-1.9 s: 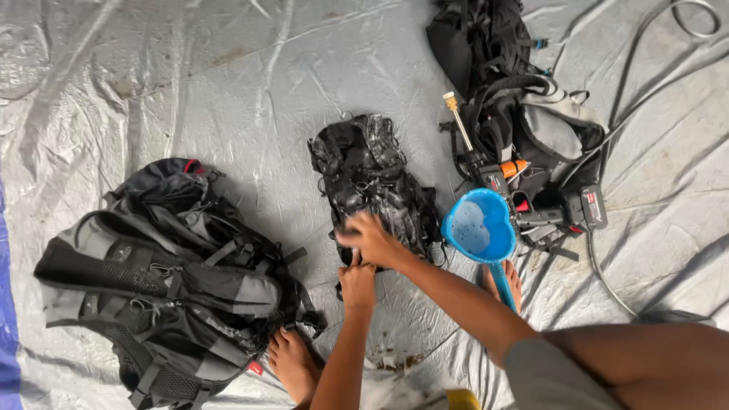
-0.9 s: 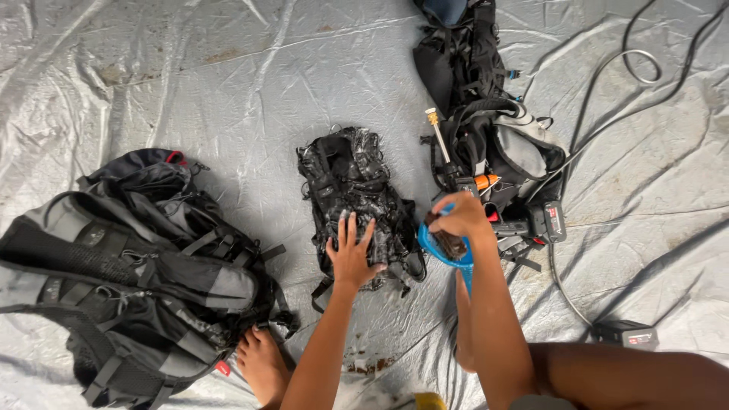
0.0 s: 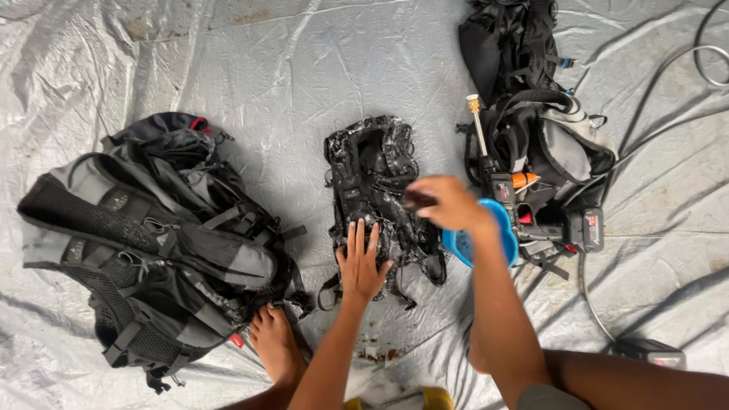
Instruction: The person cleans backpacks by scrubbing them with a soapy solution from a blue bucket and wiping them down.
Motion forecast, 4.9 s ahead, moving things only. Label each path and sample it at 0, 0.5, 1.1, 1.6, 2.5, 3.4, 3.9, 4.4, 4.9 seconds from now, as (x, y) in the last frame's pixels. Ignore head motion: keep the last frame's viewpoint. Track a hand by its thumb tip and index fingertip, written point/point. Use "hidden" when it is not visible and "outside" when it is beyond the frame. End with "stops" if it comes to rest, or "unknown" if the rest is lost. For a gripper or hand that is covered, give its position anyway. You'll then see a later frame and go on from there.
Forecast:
dark brown scrub brush: (418, 200) (348, 182) (343, 213) (345, 215) (345, 155) (359, 115) (341, 172) (350, 175) (346, 198)
right hand: (417, 224)/(408, 197) (333, 176)/(336, 160) (334, 190)/(317, 165) (342, 229)/(329, 204) (338, 166)/(331, 143) (356, 135)/(352, 109) (338, 190)/(327, 169) (349, 186)/(336, 164) (348, 193)/(336, 176)

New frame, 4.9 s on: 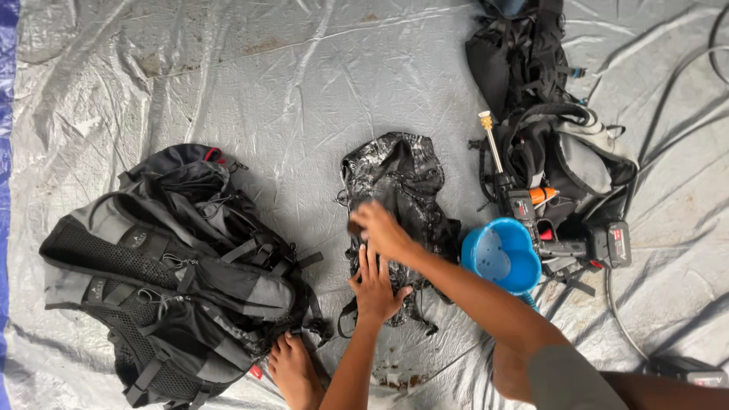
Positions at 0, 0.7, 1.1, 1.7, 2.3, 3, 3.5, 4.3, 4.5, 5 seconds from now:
small black soapy backpack: (398, 213) (393, 224) (394, 221) (391, 224) (394, 217) (389, 226) (379, 229) (384, 229) (383, 236) (382, 224)
dark brown scrub brush: (361, 222) (377, 176) hidden hidden hidden hidden (434, 231) (355, 221) (360, 207) (367, 238)
left hand: (414, 293)/(386, 257) (413, 294)/(386, 254) (404, 289)/(385, 253) (354, 257)/(329, 231) (361, 197)/(348, 159) (401, 313)/(409, 246) (393, 289)/(356, 246) (384, 309)/(363, 269) stops
right hand: (363, 216)/(351, 201) (370, 185)/(367, 159) (404, 204)/(408, 185) (450, 227)/(460, 224) (471, 197)/(468, 170) (482, 264)/(490, 253) (429, 257)/(423, 232) (349, 227)/(338, 208) (349, 217)/(339, 199) (365, 251)/(344, 241)

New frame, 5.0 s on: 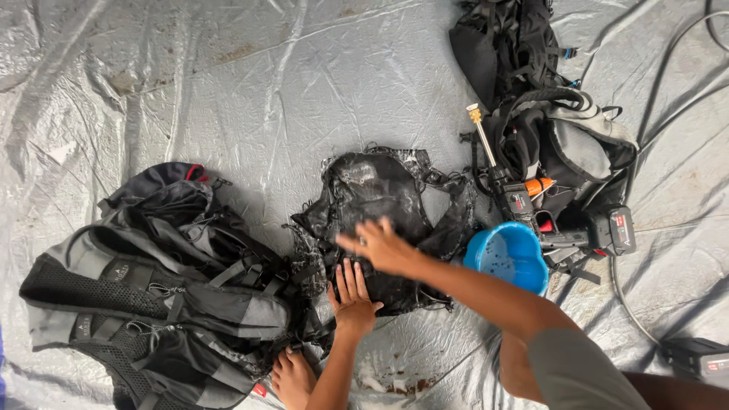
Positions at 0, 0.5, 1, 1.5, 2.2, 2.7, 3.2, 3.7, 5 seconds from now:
dark brown scrub brush: (360, 239) (378, 234) (377, 171) (376, 255) (368, 221) (359, 256) (381, 262) (361, 279) (410, 271)
left hand: (383, 308)/(359, 272) (383, 305)/(359, 268) (385, 305)/(359, 268) (383, 306)/(358, 269) (343, 227)/(363, 204) (352, 232)/(369, 203) (351, 230)/(365, 203) (345, 228)/(368, 202) (374, 245)/(379, 206)
right hand: (359, 253)/(336, 244) (371, 252)/(361, 234) (358, 181)/(356, 169) (364, 265)/(351, 244) (357, 237)/(361, 212) (349, 269)/(352, 255) (377, 278)/(373, 267) (352, 291)/(344, 268) (401, 282)/(402, 264)

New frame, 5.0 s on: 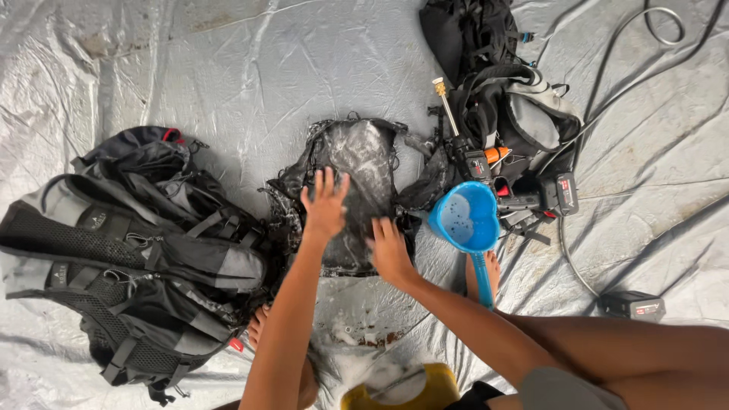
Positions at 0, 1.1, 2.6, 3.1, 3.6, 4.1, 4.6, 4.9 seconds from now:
dark brown scrub brush: (380, 233) (361, 247) (328, 129) (367, 119) (382, 112) (374, 219) (404, 231) (359, 266)
left hand: (348, 211)/(352, 173) (353, 266)/(356, 195) (351, 271)/(355, 198) (355, 278)/(354, 199) (348, 269)/(355, 197) (351, 269)/(354, 199) (355, 273)/(352, 198) (344, 263)/(360, 193)
right hand: (372, 243)/(373, 227) (349, 249)/(343, 227) (309, 135)/(302, 122) (348, 120)/(344, 99) (369, 119)/(374, 98) (362, 226)/(358, 207) (391, 235)/(395, 216) (344, 272)/(337, 253)

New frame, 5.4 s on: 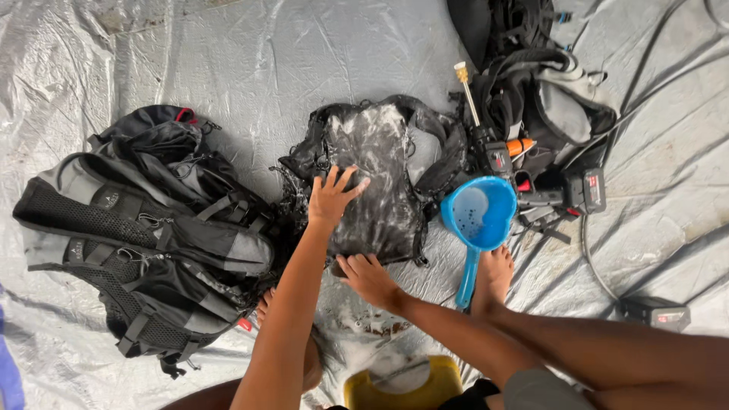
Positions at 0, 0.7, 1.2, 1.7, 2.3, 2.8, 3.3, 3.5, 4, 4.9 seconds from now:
dark brown scrub brush: (351, 266) (383, 228) (403, 246) (384, 242) (370, 261) (363, 236) (373, 130) (336, 170) (357, 183) (421, 183)
left hand: (345, 200)/(379, 179) (344, 219)/(375, 184) (340, 208)/(377, 181) (335, 210)/(376, 183) (334, 204)/(367, 169) (341, 220)/(356, 171) (346, 243)/(363, 191) (345, 245)/(360, 201) (341, 245)/(356, 205) (335, 196)/(317, 163)
right hand: (339, 283)/(334, 259) (368, 237)/(365, 215) (393, 258)/(387, 232) (376, 255)/(367, 235) (365, 277)/(355, 258) (354, 251)/(345, 235) (355, 144)/(351, 110) (320, 187)/(303, 164) (344, 198)/(335, 172) (414, 192)/(434, 178)

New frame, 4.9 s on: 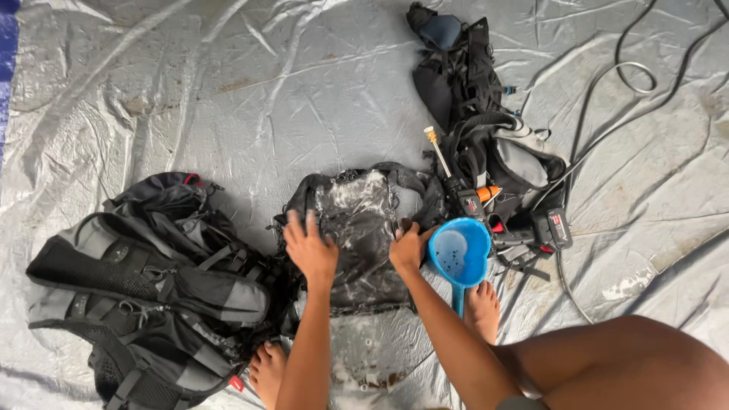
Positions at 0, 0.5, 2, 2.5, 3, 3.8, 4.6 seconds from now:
small black soapy backpack: (360, 239) (359, 241) (338, 248) (195, 272) (164, 282) (196, 301) (196, 301)
dark brown scrub brush: (406, 229) (376, 235) hidden hidden hidden (400, 219) (445, 264)
blue heart-shaped water dipper: (460, 252) (460, 252) (460, 252) (460, 252) (460, 252) (433, 265) (473, 312)
left hand: (328, 245)/(311, 215) (336, 251)/(344, 224) (347, 255)/(331, 224) (236, 295)/(158, 256) (220, 300)/(126, 278) (405, 242)/(411, 253) (435, 226)/(440, 240)
right hand: (400, 237)/(417, 224) (374, 255)/(374, 236) (338, 238)/(357, 213) (227, 289)/(213, 216) (222, 294)/(187, 271) (395, 236)/(389, 207) (438, 226)/(453, 199)

